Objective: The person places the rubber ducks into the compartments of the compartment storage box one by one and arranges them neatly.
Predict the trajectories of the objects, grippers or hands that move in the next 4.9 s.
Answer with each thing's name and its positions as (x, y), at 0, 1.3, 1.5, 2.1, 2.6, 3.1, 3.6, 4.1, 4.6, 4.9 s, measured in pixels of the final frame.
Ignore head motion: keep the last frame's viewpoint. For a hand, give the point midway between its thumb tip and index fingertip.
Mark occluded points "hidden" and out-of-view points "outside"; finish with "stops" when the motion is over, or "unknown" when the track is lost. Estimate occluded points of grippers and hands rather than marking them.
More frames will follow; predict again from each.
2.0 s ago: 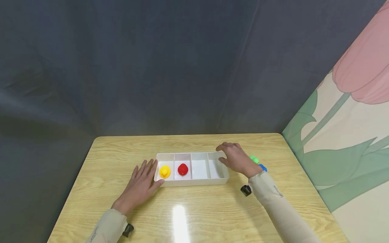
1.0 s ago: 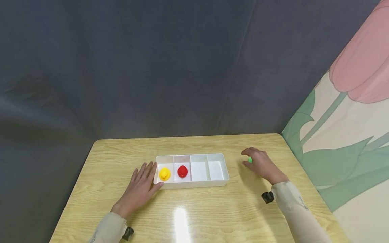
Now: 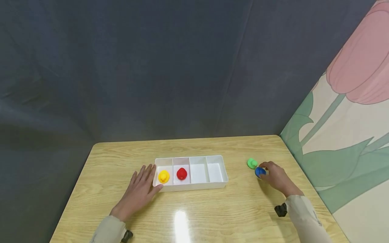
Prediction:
blue rubber duck: (260, 172) (260, 173) (260, 174) (260, 173) (262, 164) (251, 157) (233, 155) (212, 156) (203, 160) (199, 163)
right hand: (264, 172) (265, 174) (265, 175) (265, 174) (266, 165) (255, 157) (237, 156) (216, 157) (207, 161) (203, 165)

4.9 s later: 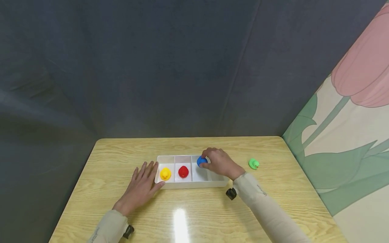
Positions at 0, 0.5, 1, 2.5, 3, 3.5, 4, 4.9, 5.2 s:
blue rubber duck: (202, 162) (198, 165) (197, 165) (200, 172) stops
right hand: (205, 164) (201, 166) (200, 167) (204, 169) (203, 171) (204, 171) (202, 165) (216, 159) (221, 158)

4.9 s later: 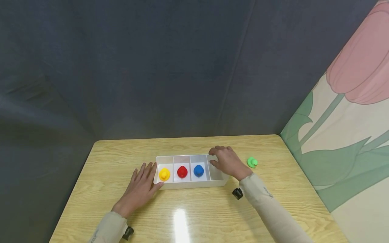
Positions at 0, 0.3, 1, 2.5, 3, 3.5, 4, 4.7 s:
right hand: (214, 159) (219, 157) (234, 158) (257, 160) (259, 162) stops

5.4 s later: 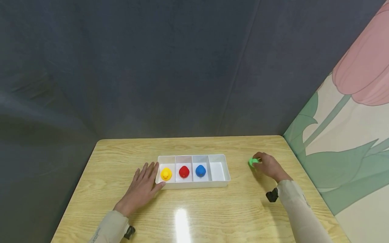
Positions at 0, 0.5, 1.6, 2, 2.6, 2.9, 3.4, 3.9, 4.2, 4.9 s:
green rubber duck: (253, 162) (248, 158) (231, 156) (223, 159) (217, 163) (216, 164) (216, 166) (216, 166) (216, 164) (218, 173)
right hand: (257, 162) (251, 159) (235, 157) (227, 161) (220, 165) (219, 167) (219, 168) (218, 168) (221, 166) (225, 166)

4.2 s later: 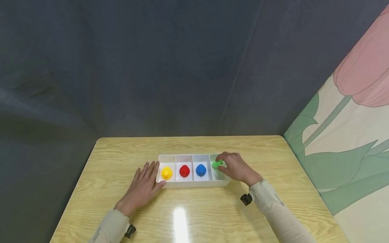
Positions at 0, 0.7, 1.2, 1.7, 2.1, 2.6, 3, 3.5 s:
green rubber duck: (217, 164) (219, 172) stops

